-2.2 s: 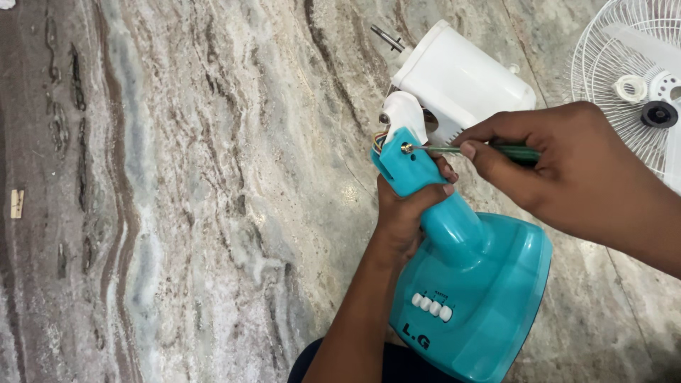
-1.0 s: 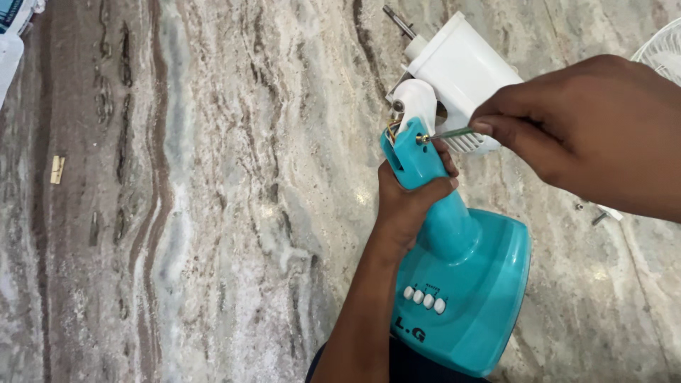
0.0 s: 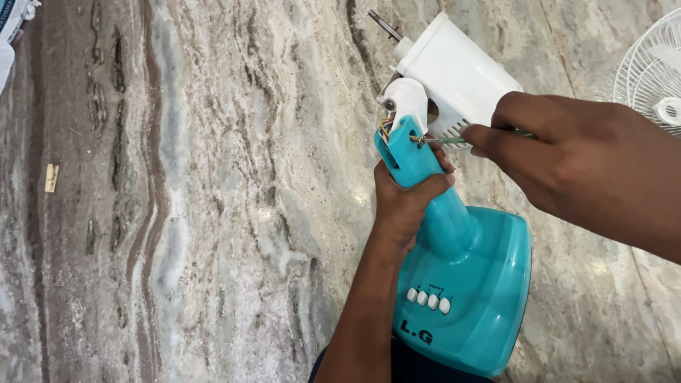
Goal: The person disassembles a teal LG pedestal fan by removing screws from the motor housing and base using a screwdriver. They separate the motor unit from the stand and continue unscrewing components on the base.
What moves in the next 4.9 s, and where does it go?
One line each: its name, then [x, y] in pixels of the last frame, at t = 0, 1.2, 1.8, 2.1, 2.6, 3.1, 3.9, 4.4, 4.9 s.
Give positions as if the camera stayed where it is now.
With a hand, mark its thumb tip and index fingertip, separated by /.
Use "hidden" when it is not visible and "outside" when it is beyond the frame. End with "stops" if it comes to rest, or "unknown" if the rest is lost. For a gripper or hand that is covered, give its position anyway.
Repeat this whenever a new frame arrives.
green screwdriver: [460, 139] [471, 146] [470, 145] [481, 144] [469, 147] [481, 151] [464, 146] [468, 147] [487, 150]
right hand: [491, 160]/[479, 138] [481, 163]/[469, 145] [489, 165]/[480, 150] [511, 172]/[463, 141] [484, 172]/[476, 145] [476, 182]/[475, 136] [480, 168]/[486, 157] [488, 166]/[493, 156] [470, 175]/[483, 140]

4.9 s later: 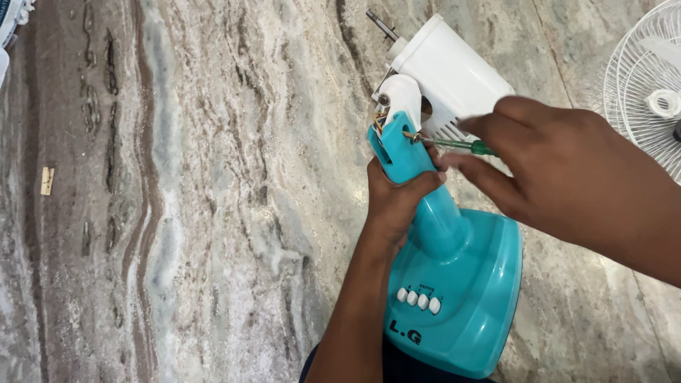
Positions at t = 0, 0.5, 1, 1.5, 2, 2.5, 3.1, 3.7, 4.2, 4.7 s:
teal fan stand with base: [446, 255] [445, 256] [443, 259] [414, 260] [476, 279] [498, 253] [496, 244] [504, 247] [509, 246] [503, 246]
white fan motor housing: [449, 73] [450, 72] [467, 73] [435, 69] [503, 88] [425, 124] [407, 125] [413, 123] stops
green screwdriver: [475, 147] [467, 133] [478, 158] [489, 124] [440, 166] [469, 144] [453, 158] [433, 155] [442, 159] [442, 156]
long brass screw: [413, 136] [414, 137] [446, 146] [423, 150] [406, 152] [391, 155] [380, 180] [385, 182] [387, 176] [384, 175]
left hand: [440, 175]/[432, 146] [443, 177]/[435, 146] [458, 184]/[452, 150] [445, 182]/[432, 150] [470, 196]/[466, 168] [434, 182]/[422, 165] [427, 182]/[421, 175] [417, 186]/[387, 186] [421, 182]/[383, 185] [417, 182]/[390, 172]
right hand: [458, 172]/[471, 136] [498, 139]/[483, 119] [467, 165]/[455, 140] [467, 150]/[465, 172] [469, 185]/[454, 143] [466, 158]/[472, 146] [453, 170]/[454, 141] [442, 159]/[436, 147] [451, 160]/[446, 150] [454, 154]/[450, 146]

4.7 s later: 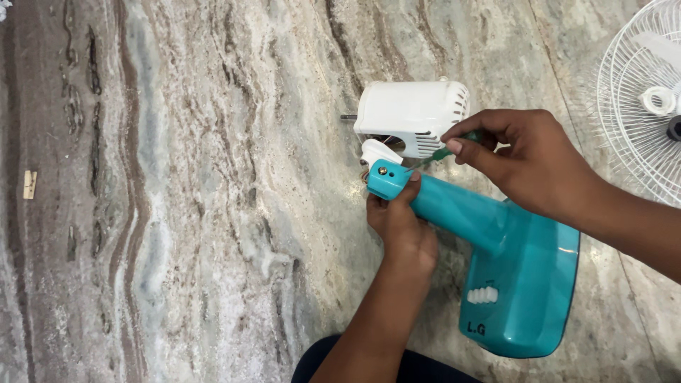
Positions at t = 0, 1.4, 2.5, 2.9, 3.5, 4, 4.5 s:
teal fan stand with base: [502, 243] [507, 242] [507, 242] [504, 246] [502, 244] [505, 246] [475, 251]
white fan motor housing: [411, 115] [413, 109] [410, 112] [416, 115] [419, 100] [420, 118] [409, 120]
green screwdriver: [443, 152] [428, 126] [421, 127] [450, 95] [400, 137] [478, 60] [627, 163]
long brass screw: [382, 170] [389, 158] [390, 157] [393, 154] [409, 130] [429, 101] [584, 164]
left hand: [416, 177]/[388, 167] [410, 166]/[394, 158] [413, 166]/[395, 157] [414, 167]/[395, 157] [411, 168]/[392, 156] [412, 170]/[392, 161] [409, 171]/[372, 175]
right hand: [456, 151]/[451, 142] [450, 121]/[438, 113] [438, 118]/[425, 112] [444, 65]/[438, 80] [401, 159]/[399, 147] [440, 86]/[442, 74] [589, 170]/[594, 165]

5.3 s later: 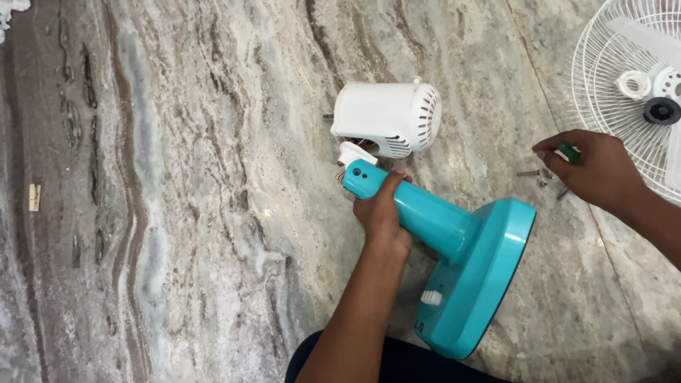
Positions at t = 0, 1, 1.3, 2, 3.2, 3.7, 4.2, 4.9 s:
teal fan stand with base: [463, 248] [434, 255] [393, 236] [343, 276] [343, 239] [422, 249] [416, 264] [409, 248]
white fan motor housing: [386, 117] [451, 64] [470, 69] [540, 84] [488, 117] [470, 144] [470, 150] [459, 148]
green screwdriver: [569, 154] [528, 120] [563, 127] outside [548, 146] [532, 173] [537, 152] [518, 187]
left hand: [402, 173]/[385, 170] [423, 169]/[412, 154] [403, 167]/[397, 150] [410, 228]/[412, 192] [439, 156]/[416, 132] [469, 175]/[444, 148] [437, 160]/[415, 141] [397, 141]/[375, 95]
right hand: [542, 159]/[541, 154] [477, 110]/[495, 76] [507, 135]/[523, 76] [566, 173]/[601, 18] [501, 171]/[522, 90] [488, 180]/[487, 128] [490, 168]/[495, 121] [491, 208]/[474, 161]

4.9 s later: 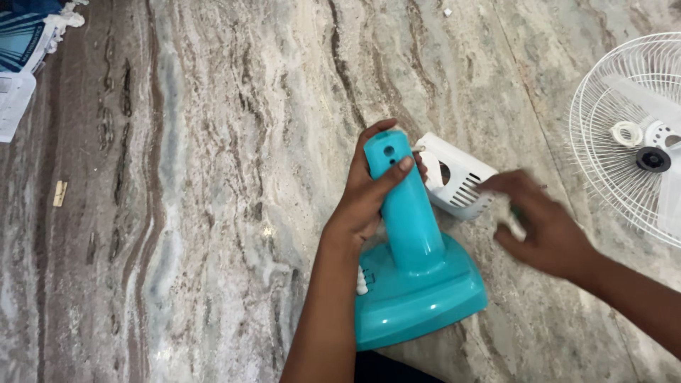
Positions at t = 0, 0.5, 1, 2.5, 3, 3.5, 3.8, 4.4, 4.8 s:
teal fan stand with base: [417, 261] [415, 244] [422, 238] [435, 241] [426, 257] [445, 273] [458, 224] [467, 232] [449, 219]
white fan motor housing: [455, 179] [455, 179] [455, 179] [455, 179] [430, 123] [436, 127] [436, 127] [439, 125] [456, 114]
green screwdriver: [518, 215] hidden hidden [517, 214] [456, 158] [532, 183] [614, 211] [552, 222] [523, 210]
left hand: [413, 162]/[395, 122] [399, 128]/[386, 115] [418, 168]/[362, 119] [397, 296]/[393, 263] [379, 315]/[371, 278] [388, 267]/[384, 251] [394, 223]/[395, 213] [419, 232]/[409, 227] [411, 231]/[399, 225]
right hand: [493, 233]/[478, 189] [462, 288]/[433, 241] [467, 262]/[446, 224] [498, 219]/[491, 209] [445, 162]/[440, 151] [514, 152]/[491, 144] [623, 190]/[602, 181] [547, 211]/[542, 212] [532, 202]/[521, 198]

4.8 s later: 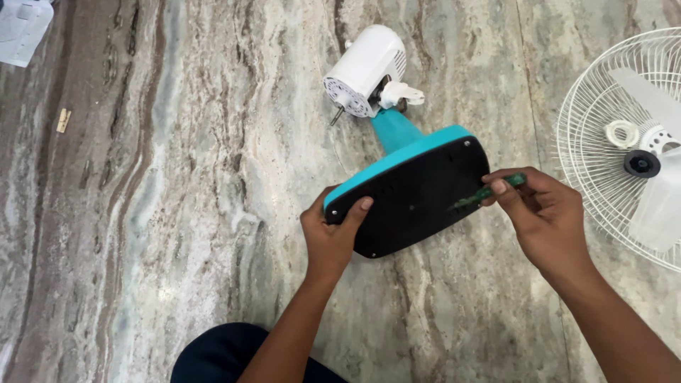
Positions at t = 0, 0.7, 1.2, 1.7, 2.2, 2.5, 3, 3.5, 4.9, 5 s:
teal fan stand with base: [409, 191] [416, 229] [423, 231] [399, 247] [404, 225] [408, 233] [407, 238] [427, 218] [424, 226] [418, 223]
white fan motor housing: [365, 71] [360, 136] [411, 118] stops
green screwdriver: [486, 193] [633, 215] [565, 242] [486, 231] [482, 228] [483, 224] [497, 215] [497, 229] [520, 227] [505, 218]
left hand: [368, 198]/[361, 192] [387, 238]/[374, 227] [399, 256]/[385, 244] [356, 278]/[346, 259] [382, 276]/[367, 262] [387, 286]/[340, 240] [378, 269]/[353, 230] [407, 251]/[374, 215] [452, 196]/[433, 150] [448, 193]/[430, 148]
right hand: [495, 185]/[488, 180] [656, 208]/[642, 207] [555, 242]/[560, 208] [489, 244]/[482, 222] [481, 239]/[478, 217] [479, 233]/[480, 211] [498, 223]/[489, 207] [489, 230]/[488, 220] [516, 223]/[508, 214] [505, 217]/[494, 209]

